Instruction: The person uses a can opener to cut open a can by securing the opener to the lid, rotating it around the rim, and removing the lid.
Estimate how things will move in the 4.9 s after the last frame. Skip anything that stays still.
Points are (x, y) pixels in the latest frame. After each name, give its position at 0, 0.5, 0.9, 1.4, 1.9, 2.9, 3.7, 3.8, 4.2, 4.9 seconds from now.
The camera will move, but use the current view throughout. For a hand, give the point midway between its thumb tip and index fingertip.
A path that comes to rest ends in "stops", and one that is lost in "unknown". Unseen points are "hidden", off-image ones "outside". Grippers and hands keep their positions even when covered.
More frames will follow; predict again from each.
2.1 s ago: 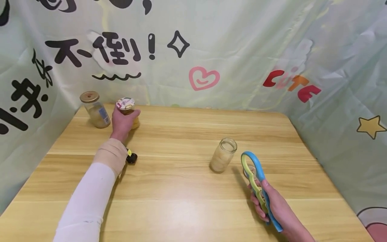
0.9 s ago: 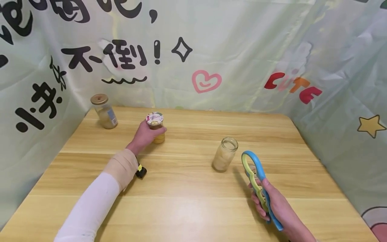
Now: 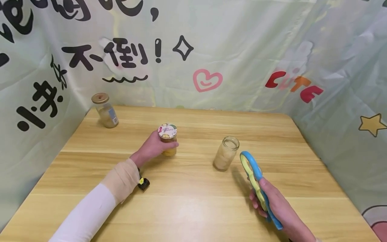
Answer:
blue and green jar opener: (260, 187) (257, 189) (257, 190) (259, 189) (257, 189) (231, 172) (206, 157) (205, 158) (205, 156) (207, 155)
glass jar with yellow contents: (169, 143) (169, 145) (170, 146) (173, 149) (177, 155) (181, 160) (181, 162) (181, 163) (182, 162) (187, 161)
white patterned jar lid: (167, 130) (168, 133) (169, 135) (172, 138) (177, 143) (183, 147) (184, 148) (185, 148) (186, 147) (191, 145)
left hand: (179, 139) (179, 140) (180, 142) (183, 145) (189, 151) (195, 157) (197, 155) (197, 154) (197, 153) (201, 154)
right hand: (259, 183) (258, 181) (258, 181) (261, 178) (257, 178) (231, 172) (205, 157) stops

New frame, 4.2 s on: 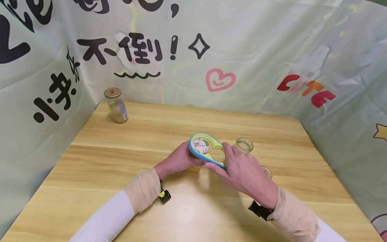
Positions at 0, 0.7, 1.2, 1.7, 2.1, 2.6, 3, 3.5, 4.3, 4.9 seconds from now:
right hand: (219, 155) (221, 157) (222, 156) (222, 157) (223, 160) (223, 160) (223, 160) (223, 160) stops

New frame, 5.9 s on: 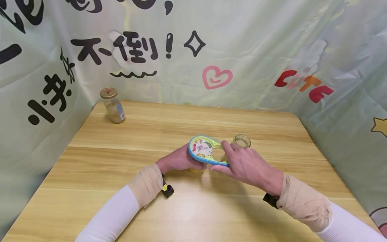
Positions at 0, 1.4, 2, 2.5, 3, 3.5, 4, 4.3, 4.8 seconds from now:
blue and green jar opener: (221, 155) (222, 156) (222, 156) (221, 156) (226, 154) (235, 159) (245, 177) (247, 186) (242, 200)
white patterned jar lid: (202, 149) (202, 151) (202, 152) (202, 152) (207, 146) (219, 147) (228, 161) (231, 168) (226, 179)
left hand: (212, 158) (212, 161) (212, 161) (211, 162) (211, 165) stops
right hand: (222, 161) (223, 163) (222, 164) (222, 164) (225, 162) (233, 163) (248, 183) (248, 186) (242, 198)

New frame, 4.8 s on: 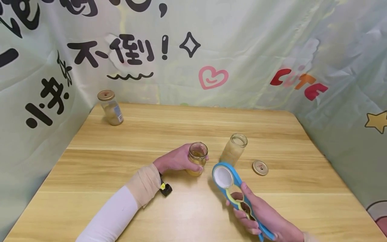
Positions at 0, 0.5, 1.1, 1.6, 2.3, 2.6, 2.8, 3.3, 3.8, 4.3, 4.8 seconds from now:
blue and green jar opener: (239, 198) (232, 206) (232, 209) (233, 207) (233, 209) (233, 211) (233, 210) (232, 208) (231, 206) (230, 205) (234, 205)
white patterned jar lid: (223, 177) (218, 185) (220, 186) (221, 185) (223, 186) (225, 192) stops
left hand: (207, 165) (208, 165) (207, 164) (207, 164) (207, 164) (208, 164) (208, 164) (208, 163) (209, 161) (209, 159) (206, 153)
right hand: (239, 196) (235, 205) (234, 203) (234, 202) (226, 212) (225, 213) (226, 215) (225, 213) (231, 205) (230, 204) (234, 205)

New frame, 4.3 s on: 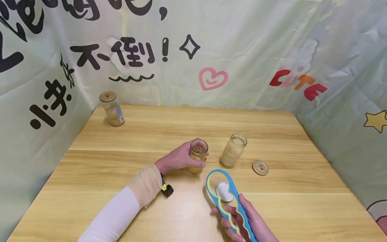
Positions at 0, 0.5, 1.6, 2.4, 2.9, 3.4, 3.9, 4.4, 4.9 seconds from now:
blue and green jar opener: (230, 204) (234, 204) (235, 206) (237, 206) (238, 206) stops
labeled glass jar with gold lid: (112, 109) (112, 109) (112, 109) (112, 109) (112, 109) (116, 110) (117, 112) (121, 116) (129, 120)
left hand: (209, 159) (206, 153) (154, 114) (120, 111) (111, 102) (115, 100) (119, 102) (124, 106) (134, 109)
right hand: (230, 204) (234, 204) (237, 205) (239, 206) (239, 206) (240, 207) stops

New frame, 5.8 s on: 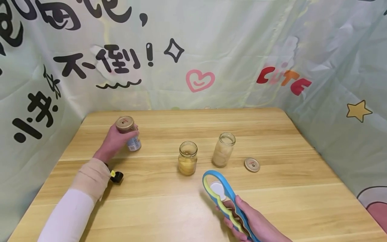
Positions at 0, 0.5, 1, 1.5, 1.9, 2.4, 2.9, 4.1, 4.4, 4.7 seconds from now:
blue and green jar opener: (228, 204) (227, 204) (224, 201) (218, 197) (213, 185) (199, 173) (189, 165) (165, 156) (163, 156) (161, 156)
labeled glass jar with gold lid: (129, 134) (135, 140) (140, 148) (143, 151) (143, 152) (145, 155) (148, 157) stops
left hand: (138, 128) (144, 135) (150, 143) (154, 147) (154, 150) (158, 154) (160, 156) stops
right hand: (231, 204) (229, 204) (225, 202) (219, 197) (215, 188) (199, 172) (189, 166) (166, 161) (163, 160) (163, 163)

